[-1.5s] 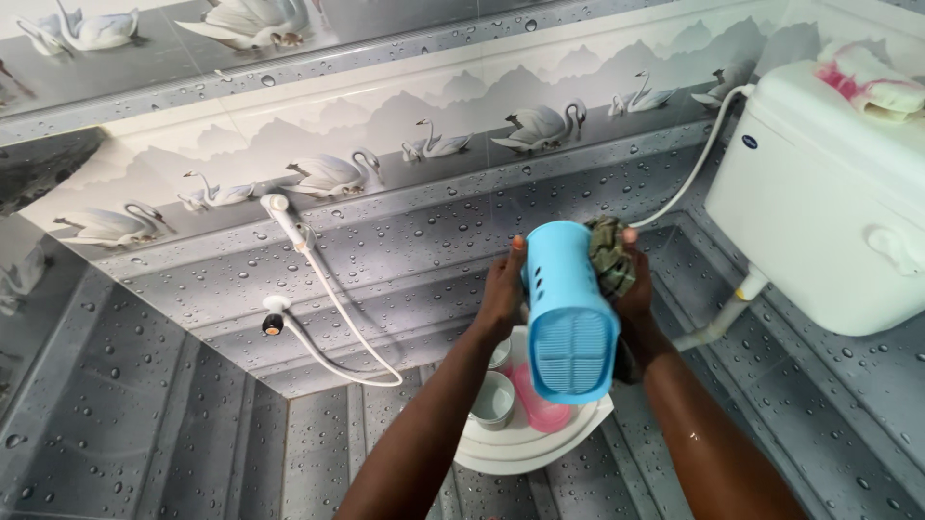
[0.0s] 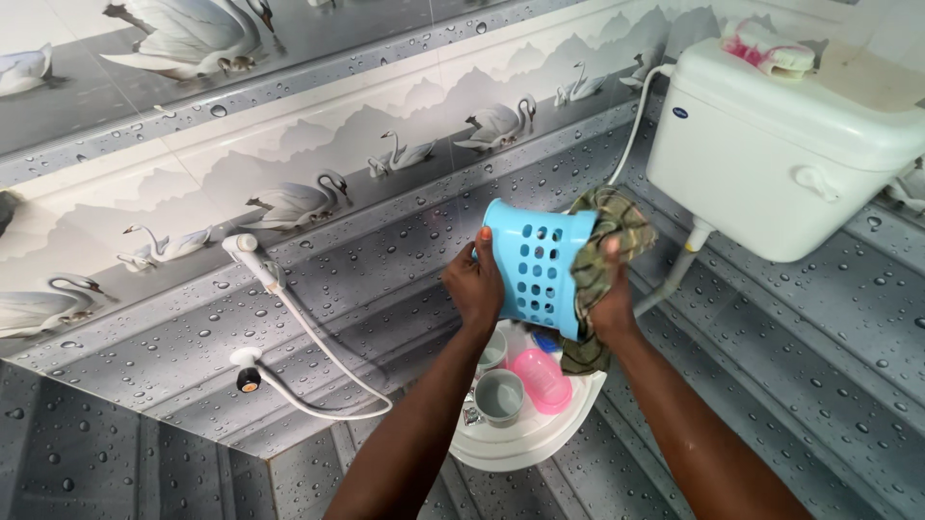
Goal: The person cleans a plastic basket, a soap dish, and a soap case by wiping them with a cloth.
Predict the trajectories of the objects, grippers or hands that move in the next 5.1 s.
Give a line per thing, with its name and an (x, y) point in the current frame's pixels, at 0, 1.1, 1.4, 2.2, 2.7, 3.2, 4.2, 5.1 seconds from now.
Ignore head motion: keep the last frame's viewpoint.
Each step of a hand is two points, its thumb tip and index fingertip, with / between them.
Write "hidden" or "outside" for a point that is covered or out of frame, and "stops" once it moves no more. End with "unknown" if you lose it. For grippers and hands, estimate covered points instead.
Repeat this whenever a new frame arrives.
light blue perforated plastic basket: (538, 270) (537, 253) (534, 247) (541, 245) (587, 279) (557, 241) (555, 265) (559, 258)
green plaid cloth: (604, 267) (594, 281) (596, 258) (578, 289) (647, 313) (613, 282) (627, 302) (574, 379)
left hand: (486, 231)/(494, 258) (537, 246)/(535, 244) (540, 245)/(537, 243) (540, 237)/(538, 241) (546, 256)/(553, 255) (546, 240)/(547, 240) (589, 282)/(592, 262) (502, 251)/(528, 249)
right hand: (616, 244)/(583, 253) (586, 267)/(596, 257) (597, 243)/(605, 234) (588, 288)/(592, 263) (640, 233)/(624, 248) (597, 255)/(600, 255) (628, 219)/(627, 231) (600, 270)/(585, 276)

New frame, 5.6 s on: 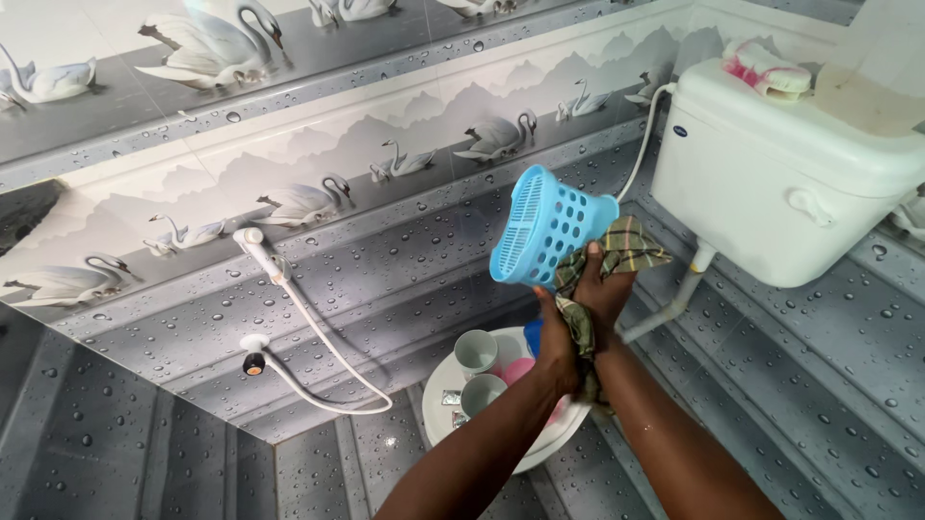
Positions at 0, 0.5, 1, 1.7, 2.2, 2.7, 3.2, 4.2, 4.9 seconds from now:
light blue perforated plastic basket: (554, 227) (562, 253) (525, 268) (530, 284) (505, 278) (543, 293) (519, 296) (577, 245) (537, 278)
green plaid cloth: (596, 282) (618, 296) (687, 220) (602, 337) (568, 299) (590, 371) (552, 381) (559, 414) (555, 412)
left hand: (536, 294)/(576, 299) (560, 270)/(515, 255) (480, 269)/(507, 268) (506, 273)/(504, 280) (476, 267)/(484, 277) (523, 279)/(510, 254) (523, 270)/(500, 243) (535, 252)/(539, 238) (513, 274)/(528, 215)
right hand: (596, 246)/(609, 236) (623, 248)/(618, 257) (727, 210)/(734, 204) (571, 299)/(548, 280) (570, 290)/(565, 269) (546, 356)/(536, 322) (524, 338)/(522, 309) (560, 348)/(558, 319) (557, 342)/(556, 320)

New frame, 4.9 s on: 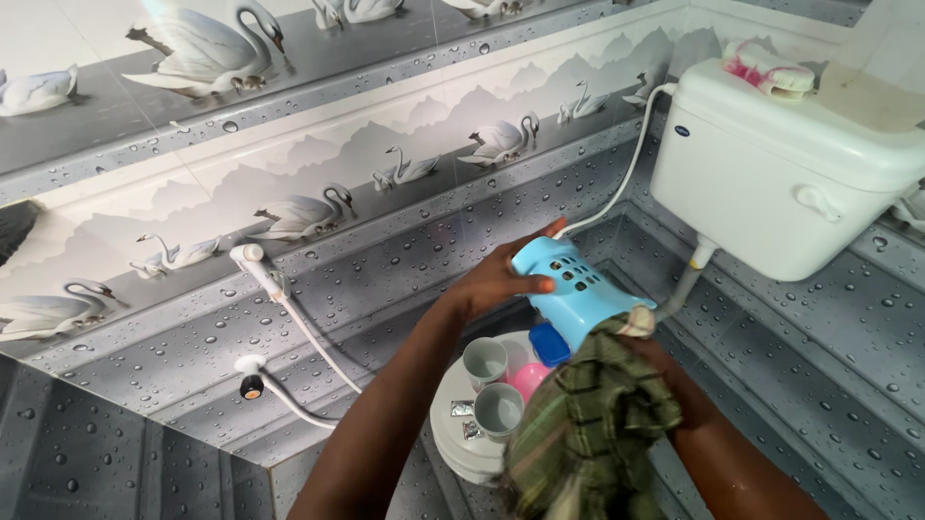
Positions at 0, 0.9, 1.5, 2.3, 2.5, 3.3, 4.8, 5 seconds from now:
light blue perforated plastic basket: (578, 292) (558, 292) (528, 230) (603, 274) (605, 289) (601, 300) (527, 239) (536, 259)
green plaid cloth: (590, 426) (552, 387) (633, 298) (600, 391) (584, 406) (557, 410) (624, 302) (564, 362)
left hand: (557, 289)/(561, 225) (572, 247)/(549, 255) (519, 252)/(493, 223) (565, 270)/(555, 226) (572, 278)/(570, 233) (596, 281)/(589, 242) (482, 236)/(507, 239) (500, 243)/(507, 250)
right hand: (588, 354)/(582, 330) (554, 359)/(572, 311) (672, 261)/(698, 249) (565, 378)/(563, 336) (563, 376)/(557, 341) (517, 376)/(531, 364) (659, 286)/(658, 246) (559, 373)/(557, 314)

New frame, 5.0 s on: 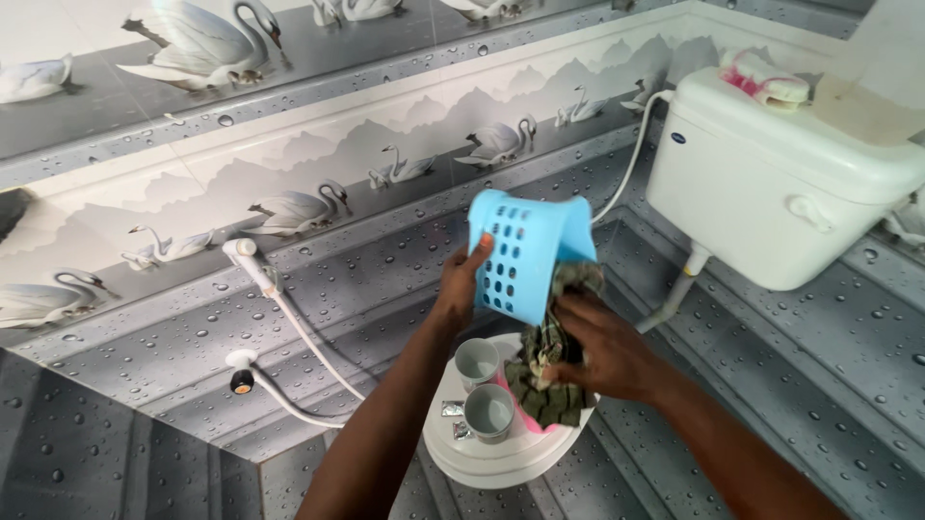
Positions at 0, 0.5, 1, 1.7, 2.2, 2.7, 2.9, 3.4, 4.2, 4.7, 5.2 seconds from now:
light blue perforated plastic basket: (529, 254) (593, 292) (581, 313) (552, 265) (542, 230) (542, 261) (522, 254) (544, 235) (524, 254) (587, 304) (597, 300)
green plaid cloth: (554, 358) (543, 415) (535, 408) (575, 383) (573, 326) (597, 333) (585, 328) (575, 319) (657, 329) (630, 290) (629, 284)
left hand: (493, 238)/(500, 245) (565, 269)/(561, 240) (582, 292)/(568, 258) (525, 260)/(514, 252) (534, 267)/(503, 249) (546, 289)/(507, 261) (535, 278)/(499, 252) (547, 266)/(518, 246) (523, 288)/(496, 255) (576, 327)/(596, 296) (589, 329)/(628, 315)
right hand: (548, 369)/(548, 310) (534, 392)/(538, 353) (514, 382)/(525, 354) (580, 313)/(590, 307) (558, 311)/(563, 259) (568, 239)/(554, 209) (555, 260)/(539, 226) (567, 282)/(561, 245) (768, 238)/(758, 239) (601, 259)/(575, 244) (579, 257)/(572, 214)

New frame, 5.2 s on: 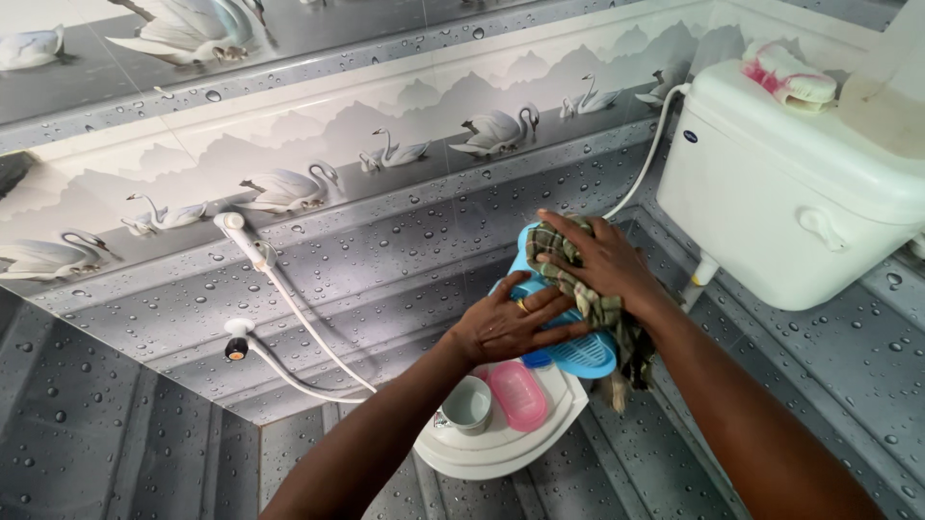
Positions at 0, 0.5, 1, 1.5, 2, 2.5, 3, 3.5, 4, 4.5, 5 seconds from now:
light blue perforated plastic basket: (558, 309) (544, 303) (544, 303) (544, 304) (515, 279) (527, 291) (499, 264) (490, 230) (472, 260) (450, 271) (442, 304)
green plaid cloth: (596, 296) (594, 306) (592, 309) (594, 312) (563, 308) (597, 312) (567, 297) (517, 301) (526, 331) (547, 312) (491, 282)
left hand: (548, 338)/(587, 329) (539, 337)/(587, 343) (534, 331)/(581, 347) (544, 331)/(592, 352) (511, 321)/(555, 315) (512, 319)/(547, 297) (509, 285)/(481, 273) (493, 251)/(455, 247) (493, 278)/(455, 273) (424, 281)/(439, 274) (416, 310)/(454, 302)
right hand: (546, 263)/(545, 218) (568, 250)/(562, 227) (556, 228)/(567, 219) (553, 228)/(577, 232) (524, 261)/(540, 221) (601, 216)/(589, 234) (531, 242)/(537, 207) (521, 293)/(515, 259) (513, 270)/(503, 244) (570, 273)/(563, 256) (507, 237)/(476, 224)

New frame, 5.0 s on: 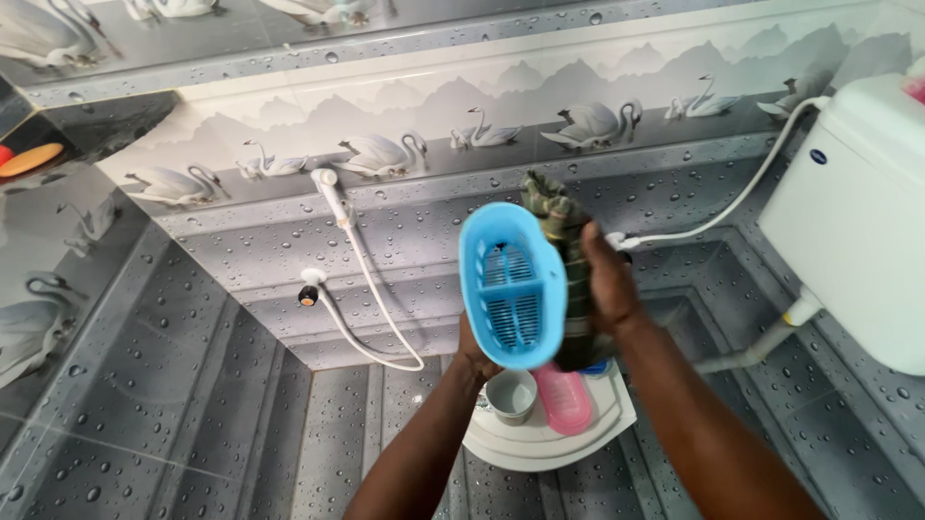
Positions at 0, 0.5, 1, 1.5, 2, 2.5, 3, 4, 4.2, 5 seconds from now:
light blue perforated plastic basket: (512, 286) (473, 287) (331, 265) (252, 276) (211, 288) (142, 203) (153, 206) (87, 257) (63, 279) (70, 260)
green plaid cloth: (569, 272) (475, 380) (385, 377) (314, 341) (283, 301) (195, 229) (234, 180) (144, 307) (129, 323) (131, 315)
left hand: (485, 287)/(523, 286) (411, 293)/(452, 279) (322, 300)/(295, 285) (179, 327)/(205, 298) (202, 337)/(167, 284) (165, 225)/(145, 223) (170, 233)/(140, 228) (43, 295)/(49, 272) (20, 312)/(31, 294) (30, 297)/(49, 278)
right hand: (596, 228)/(563, 211) (521, 272)/(480, 279) (373, 300)/(390, 282) (297, 282)/(315, 253) (238, 255)/(255, 236) (171, 151)/(191, 124) (197, 106)/(209, 89) (33, 117)/(23, 106) (40, 129)/(48, 117) (160, 118)/(186, 95)

